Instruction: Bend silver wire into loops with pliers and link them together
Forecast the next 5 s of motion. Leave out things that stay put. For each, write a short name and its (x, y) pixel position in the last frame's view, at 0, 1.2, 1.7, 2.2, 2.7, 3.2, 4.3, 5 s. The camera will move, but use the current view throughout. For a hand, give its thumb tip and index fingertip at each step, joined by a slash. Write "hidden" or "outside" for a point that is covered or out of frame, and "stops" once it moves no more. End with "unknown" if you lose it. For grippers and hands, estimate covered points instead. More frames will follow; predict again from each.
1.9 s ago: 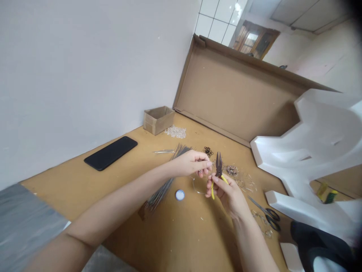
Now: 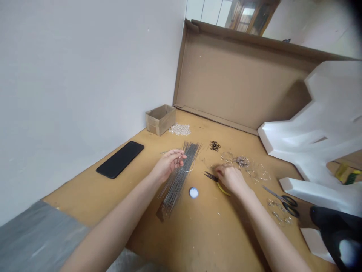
large silver wire loop: (184, 161) (178, 152) (186, 163) (211, 211) (218, 206) stops
short silver wire piece: hidden hidden (186, 141) (215, 168) (216, 185) (212, 184) (213, 186) (213, 179)
left hand: (182, 154)/(183, 153) (170, 146)/(173, 145) (180, 152)/(183, 152) (219, 195)/(217, 196) (217, 183)/(214, 181) (211, 174)/(209, 178) (208, 187)/(202, 191) (206, 181)/(203, 182)
right hand: (219, 172)/(216, 174) (175, 154)/(175, 149) (188, 144)/(187, 144) (219, 179)/(217, 179) (218, 187)/(215, 188) (217, 187)/(215, 192) (218, 188)/(214, 190) (219, 183)/(217, 183)

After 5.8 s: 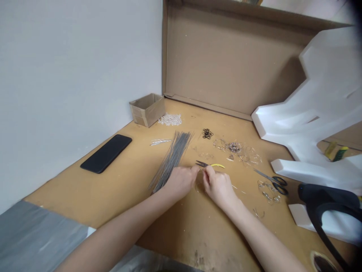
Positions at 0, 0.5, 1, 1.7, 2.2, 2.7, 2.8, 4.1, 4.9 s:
short silver wire piece: (202, 168) (202, 166) (200, 172) (201, 171) (202, 170) (202, 172) (202, 173) (198, 175) (193, 171)
left hand: (196, 172)/(194, 174) (197, 168)/(196, 169) (198, 170)/(196, 174) (200, 171)/(198, 175) (201, 169)/(199, 173) (202, 171)/(199, 175) (203, 172)/(198, 176) (200, 171)/(196, 171) (195, 166)/(190, 167)
right hand: (205, 172)/(205, 175) (205, 170)/(204, 171) (203, 171)/(204, 176) (204, 172)/(204, 174) (206, 171)/(205, 173) (204, 174)/(203, 175) (204, 174)/(203, 176) (217, 175)/(212, 163) (212, 168)/(206, 172)

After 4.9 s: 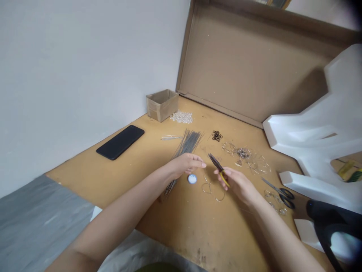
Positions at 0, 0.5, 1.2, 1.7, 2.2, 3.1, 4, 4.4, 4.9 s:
yellow-handled pliers: (220, 168) (228, 179) (228, 179) (228, 179) (232, 185) (232, 186) (239, 166) (221, 166) (227, 163)
short silver wire piece: (205, 171) (206, 174) (206, 176) (205, 175) (210, 183) (210, 182) (211, 174) (213, 172) (214, 164)
left hand: (208, 166)/(202, 167) (209, 171)/(202, 170) (209, 173)/(201, 172) (210, 172)/(203, 172) (211, 179)/(207, 181) (212, 178)/(207, 179) (212, 170)/(213, 174) (213, 171)/(212, 175) (212, 168)/(208, 170)
right hand: (224, 171)/(217, 174) (238, 178)/(230, 175) (239, 177)/(228, 176) (238, 180)/(228, 177) (236, 188)/(237, 189) (234, 193)/(238, 196) (234, 174)/(231, 171) (215, 173)/(213, 169) (221, 171)/(220, 166)

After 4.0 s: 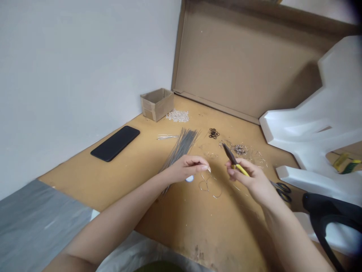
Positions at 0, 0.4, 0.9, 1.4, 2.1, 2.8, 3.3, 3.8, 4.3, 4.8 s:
yellow-handled pliers: (234, 162) (216, 163) (222, 160) (227, 161) (216, 171) (217, 171) (217, 166) (218, 169) (216, 173) (216, 174)
short silver wire piece: (206, 172) (208, 170) (210, 161) (204, 164) (194, 166) (195, 166) (199, 153) (198, 163) (201, 159) (204, 160)
left hand: (207, 168)/(208, 171) (208, 168)/(208, 172) (207, 165)/(204, 168) (204, 163)/(200, 164) (198, 161)/(193, 162) (199, 162)/(193, 163) (196, 147)/(193, 150) (200, 157)/(193, 158) (202, 157)/(196, 165) (203, 159)/(192, 168)
right hand: (229, 170)/(226, 167) (210, 170)/(209, 166) (216, 168)/(216, 163) (220, 167)/(220, 160) (221, 170)/(216, 166) (221, 170)/(217, 167) (217, 169)/(214, 164) (221, 169)/(218, 163) (219, 172)/(215, 167) (219, 172)/(216, 168)

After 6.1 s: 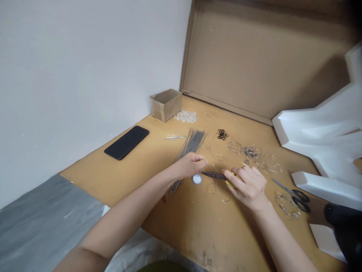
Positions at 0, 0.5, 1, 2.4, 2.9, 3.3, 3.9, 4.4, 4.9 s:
yellow-handled pliers: (224, 178) (230, 186) (231, 186) (231, 187) (231, 186) (231, 187) (233, 189) (234, 186) (235, 171)
short silver wire piece: (210, 164) (213, 176) (214, 168) (214, 171) (216, 171) (216, 172) (218, 172) (217, 168) (216, 163)
left hand: (209, 162)/(198, 168) (214, 174)/(202, 178) (215, 170)/(202, 175) (214, 172)/(204, 177) (216, 174)/(205, 179) (215, 175)/(205, 180) (216, 176)/(206, 181) (214, 170)/(203, 176) (213, 165)/(204, 175)
right hand: (227, 176)/(223, 173) (234, 190)/(226, 191) (233, 193)/(227, 188) (232, 190)/(228, 189) (233, 191)/(229, 191) (232, 191)/(228, 189) (235, 192)/(232, 192) (237, 190)/(234, 185) (233, 174)/(235, 168)

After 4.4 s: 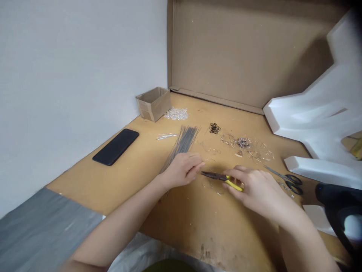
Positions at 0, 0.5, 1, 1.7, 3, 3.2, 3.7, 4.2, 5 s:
yellow-handled pliers: (225, 178) (228, 163) stops
large silver wire loop: (214, 187) (214, 187) (214, 187) (214, 187) (214, 188) (216, 187) (206, 184) (209, 181) (207, 163)
short silver wire piece: (206, 162) (204, 157) (213, 173) (213, 175) (209, 173) (215, 165) (213, 170) (215, 171) (202, 172)
left hand: (203, 165)/(193, 171) (200, 160)/(194, 171) (209, 172)/(197, 180) (210, 175)/(203, 175) (206, 171)/(207, 170) (209, 170)/(211, 170) (206, 168)/(207, 169) (214, 170)/(210, 170) (205, 153)/(201, 155)
right hand: (228, 182)/(226, 177) (226, 166)/(229, 160) (224, 163)/(221, 166) (215, 176)/(215, 179) (229, 162)/(228, 164) (227, 165)/(226, 166) (214, 173)/(217, 175) (218, 167)/(219, 172) (204, 178)/(206, 177)

